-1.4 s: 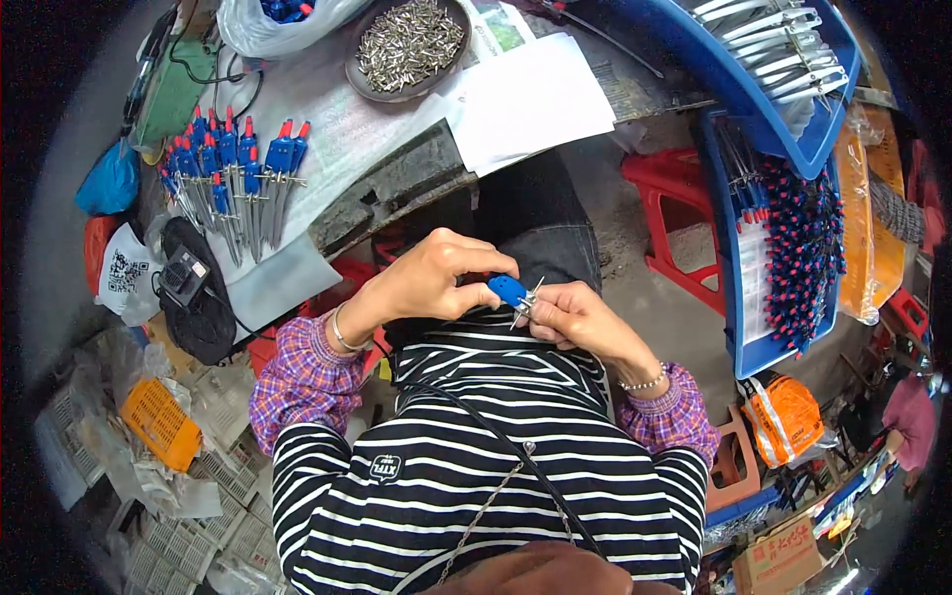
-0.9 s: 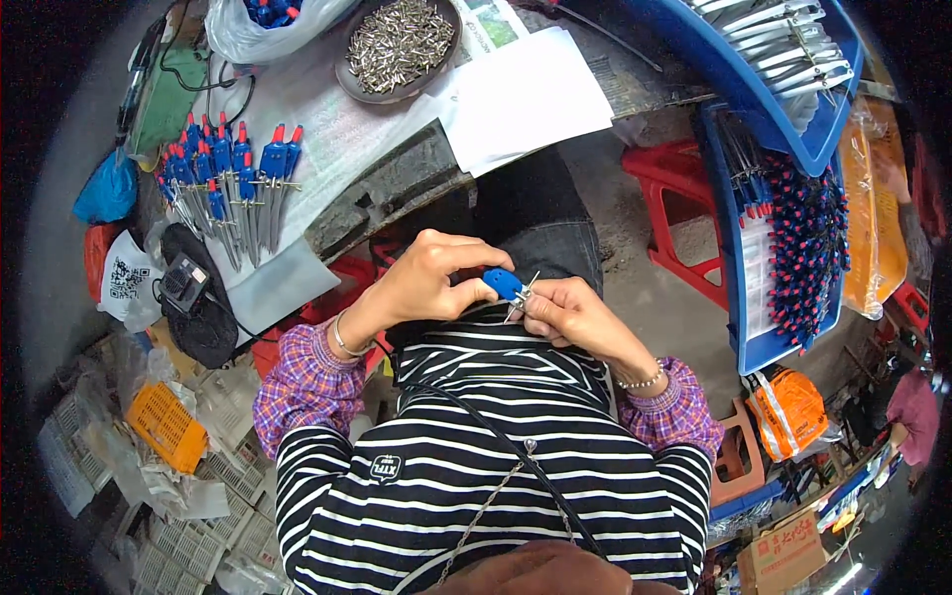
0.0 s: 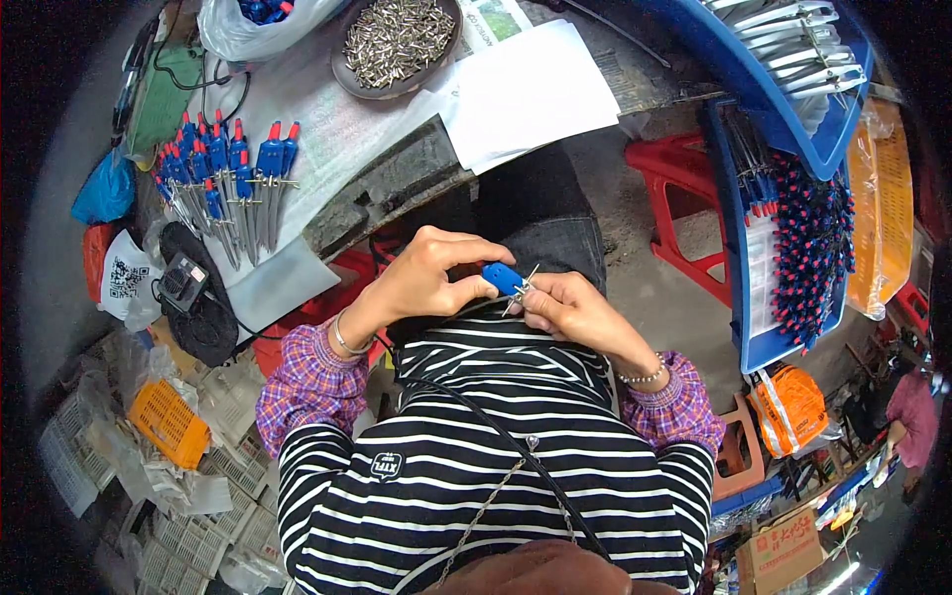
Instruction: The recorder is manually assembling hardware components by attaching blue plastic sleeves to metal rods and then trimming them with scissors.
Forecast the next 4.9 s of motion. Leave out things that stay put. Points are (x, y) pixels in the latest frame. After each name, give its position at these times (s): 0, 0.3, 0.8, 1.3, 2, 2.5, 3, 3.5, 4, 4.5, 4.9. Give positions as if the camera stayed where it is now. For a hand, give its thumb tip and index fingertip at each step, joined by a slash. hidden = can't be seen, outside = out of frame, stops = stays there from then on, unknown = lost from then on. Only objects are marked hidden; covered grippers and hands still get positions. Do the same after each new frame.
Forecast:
metal drawing compass with blue head and red tip: (515, 287) (514, 286) (513, 287) (510, 282) (506, 283) (504, 283) (504, 284) (506, 280) (509, 273) (516, 259) (518, 240)
left hand: (495, 289)/(509, 259) (494, 289)/(505, 260) (490, 292)/(502, 265) (489, 288)/(499, 260) (485, 287)/(495, 260) (486, 289)/(492, 259) (486, 293)/(492, 264) (481, 286)/(495, 249) (384, 62)/(384, 28) (382, 64)/(384, 53) (481, 242)/(485, 226)
right hand: (520, 298)/(514, 316) (521, 297)/(516, 316) (522, 298)/(518, 318) (521, 292)/(514, 311) (519, 297)/(512, 316) (515, 293)/(507, 310) (515, 295)/(514, 311) (519, 293)/(512, 310) (518, 292)/(526, 310) (520, 280)/(520, 297) (521, 265)/(517, 279)

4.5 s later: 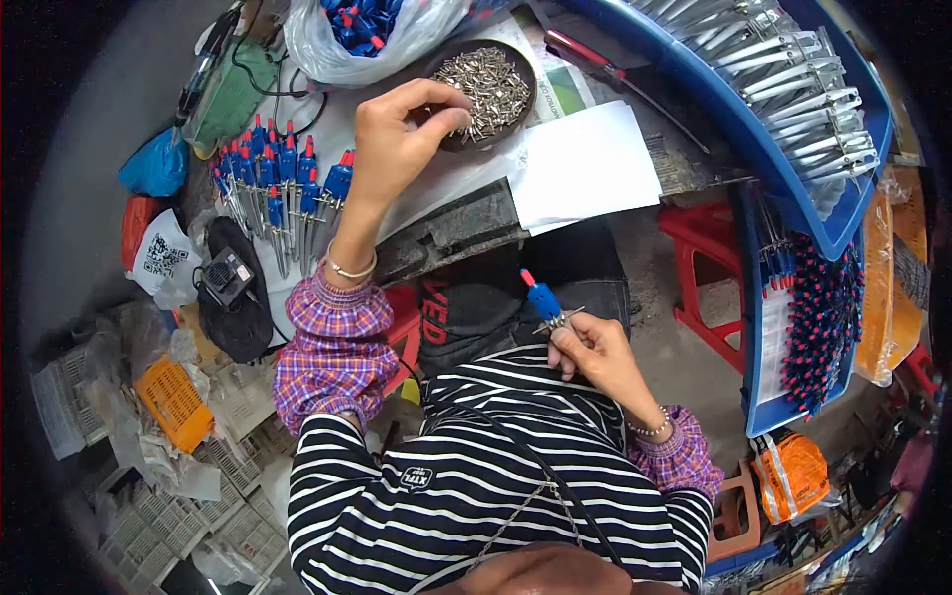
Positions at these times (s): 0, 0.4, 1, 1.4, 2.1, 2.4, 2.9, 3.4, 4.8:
metal drawing compass with blue head and red tip: (552, 312) (558, 296) (552, 304) (549, 312) (553, 307) (559, 295) (557, 297) (553, 300) (395, 265)
left hand: (457, 117)/(460, 106) (527, 294)/(533, 281) (535, 296)/(534, 283) (532, 313)/(546, 268) (456, 108)/(458, 94) (459, 129)/(465, 117) (532, 287)/(541, 273) (534, 288)/(544, 253) (385, 266)/(382, 210)
right hand: (554, 332)/(551, 348) (558, 319)/(551, 331) (552, 329)/(544, 328) (556, 335)/(547, 319) (555, 330)/(549, 339) (560, 319)/(551, 332) (557, 320)/(546, 332) (554, 329)/(544, 325) (550, 333)/(538, 309)

